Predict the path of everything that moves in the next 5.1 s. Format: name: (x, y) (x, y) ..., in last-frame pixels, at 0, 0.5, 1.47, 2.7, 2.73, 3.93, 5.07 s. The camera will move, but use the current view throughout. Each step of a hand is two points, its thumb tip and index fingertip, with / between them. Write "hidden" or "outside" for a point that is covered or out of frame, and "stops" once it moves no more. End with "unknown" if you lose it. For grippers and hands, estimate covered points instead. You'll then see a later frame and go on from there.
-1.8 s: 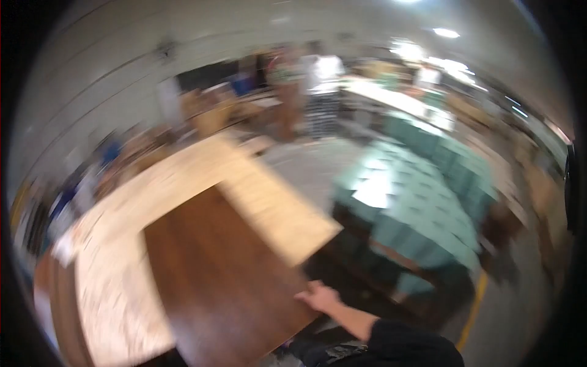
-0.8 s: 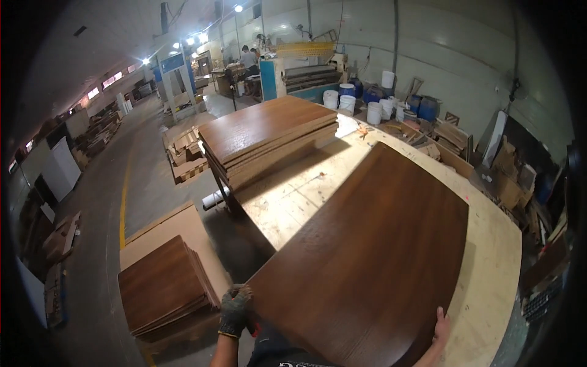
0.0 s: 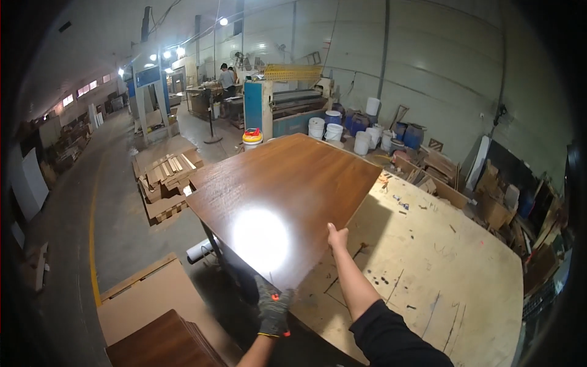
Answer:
brown wood-grain panel: (284, 193) (279, 181) (273, 185) (280, 168) stops
brown wood-grain panel: (156, 347) (156, 347) (156, 347) (156, 347) (156, 347) outside outside
orange utility knife: (277, 301) (251, 268) (243, 254) hidden outside hidden hidden
left hand: (287, 287)/(258, 274) (261, 259)/(238, 249) (259, 255)/(235, 243) outside outside outside outside
right hand: (331, 224)/(341, 230) (308, 209)/(327, 211) (304, 204)/(320, 208) outside outside outside outside

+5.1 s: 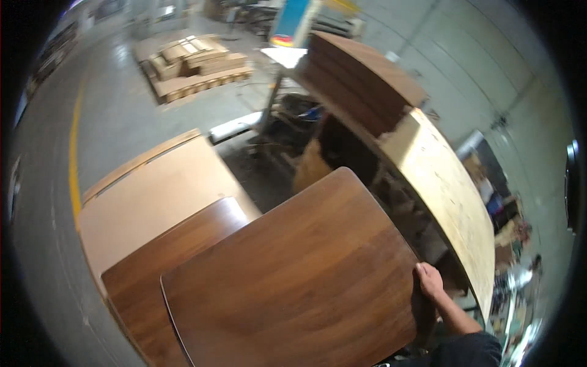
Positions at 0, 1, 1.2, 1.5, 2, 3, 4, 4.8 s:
brown wood-grain panel: (298, 280) (409, 269) (420, 274) (442, 259) (486, 269) (474, 271) (468, 277) (468, 277)
orange utility knife: hidden hidden hidden (436, 329) (460, 333) (456, 340) (466, 334) hidden
left hand: outside (395, 316)/(394, 322) (410, 316)/(404, 320) (445, 303)/(435, 307) (475, 318)/(471, 315) (459, 341)/(454, 336) (467, 336)/(464, 329) (464, 337)/(461, 332)
right hand: (418, 265)/(418, 272) (469, 288)/(462, 294) (469, 284)/(465, 288) (489, 267)/(491, 262) (479, 317)/(483, 311) (458, 328)/(463, 316) (468, 300)/(475, 285) unknown

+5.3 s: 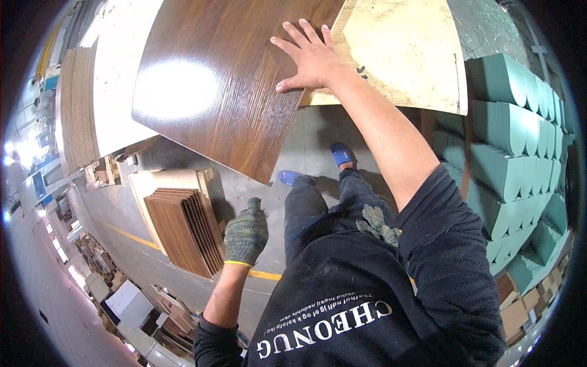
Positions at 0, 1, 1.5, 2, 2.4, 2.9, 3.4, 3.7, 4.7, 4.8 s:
brown wood-grain panel: (234, 57) (234, 57) (234, 57) (234, 57) (222, 46) (229, 34) stops
orange utility knife: hidden hidden (274, 200) (270, 227) (252, 238) (281, 197) (277, 201) (274, 202) (210, 161) (203, 160)
left hand: (260, 215)/(255, 206) (263, 209)/(257, 201) (273, 209)/(269, 205) (268, 227)/(275, 220) (247, 240)/(257, 227) (286, 201)/(270, 196) (283, 206)/(263, 202) (280, 206)/(260, 200) (213, 169)/(202, 164) (204, 165)/(194, 161)

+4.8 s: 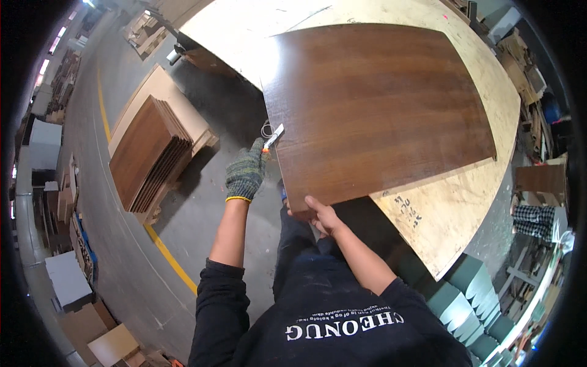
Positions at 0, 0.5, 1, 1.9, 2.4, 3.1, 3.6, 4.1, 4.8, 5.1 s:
brown wood-grain panel: (381, 108) (376, 112) (374, 112) (409, 183) (408, 195) (409, 191) (419, 201) (421, 196) (416, 194) (423, 196)
orange utility knife: (267, 150) (256, 98) (250, 60) (280, 236) (266, 233) (269, 233) (289, 246) (342, 167) (389, 82) (335, 131)
left hand: (264, 155)/(259, 141) (255, 105)/(250, 94) (245, 62)/(243, 57) (276, 243)/(272, 224) (266, 240)/(258, 223) (262, 240)/(266, 223) (280, 250)/(289, 236) (335, 174)/(339, 157) (383, 85)/(384, 80) (337, 143)/(334, 122)
right hand: (307, 198)/(296, 197) (312, 213)/(302, 211) (312, 217)/(306, 216) (405, 301)/(398, 294) (334, 265)/(321, 257) (334, 259)/(330, 259) (348, 278)/(345, 279) (341, 282)/(339, 281) (353, 293)/(351, 283) (399, 305)/(397, 289)

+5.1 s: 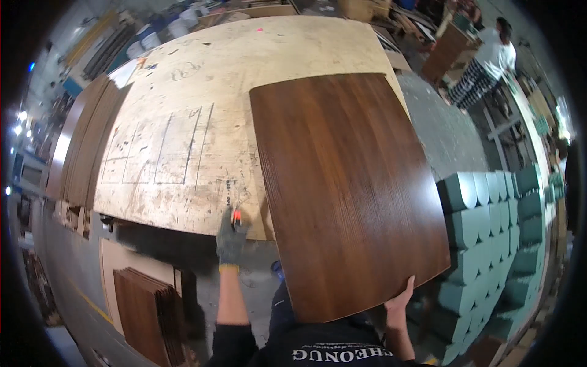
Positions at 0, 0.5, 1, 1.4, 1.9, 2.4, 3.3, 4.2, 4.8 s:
brown wood-grain panel: (349, 188) (346, 184) (300, 198) (281, 184) (273, 188) (268, 188) (268, 188) (295, 188) (294, 189)
orange utility knife: (236, 217) (271, 253) (247, 293) (334, 284) outside (244, 283) (190, 280) (215, 297) (266, 322)
left hand: (244, 224)/(230, 210) (286, 260)/(280, 251) (262, 288)/(258, 282) (345, 293)/(329, 278) outside (248, 285)/(240, 285) (194, 280)/(187, 280) (214, 282)/(217, 282) (266, 324)/(254, 323)
right hand: (413, 276)/(400, 266) (403, 268)/(385, 264) (389, 242)/(375, 236) (404, 155)/(403, 143) (315, 212)/(314, 189) unknown

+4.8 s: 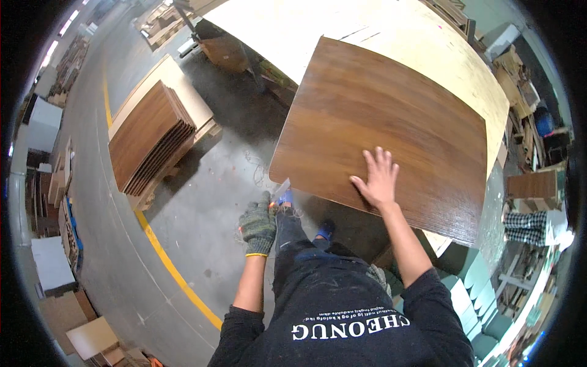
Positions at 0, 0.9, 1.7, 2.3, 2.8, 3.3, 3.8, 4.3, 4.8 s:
brown wood-grain panel: (390, 138) hidden (389, 131) (386, 127) (384, 135) (391, 133) (394, 150) (428, 148) (436, 161)
orange utility knife: (272, 204) (257, 191) (277, 118) (300, 70) (304, 62) (261, 132) (265, 160) (291, 187) (320, 175)
left hand: (271, 205)/(262, 196) (258, 195)/(251, 182) (276, 120)/(277, 110) (299, 72)/(295, 69) (308, 66)/(299, 56) (273, 137)/(265, 131) (281, 165)/(278, 164) (297, 199)/(297, 193) (333, 177)/(328, 177)

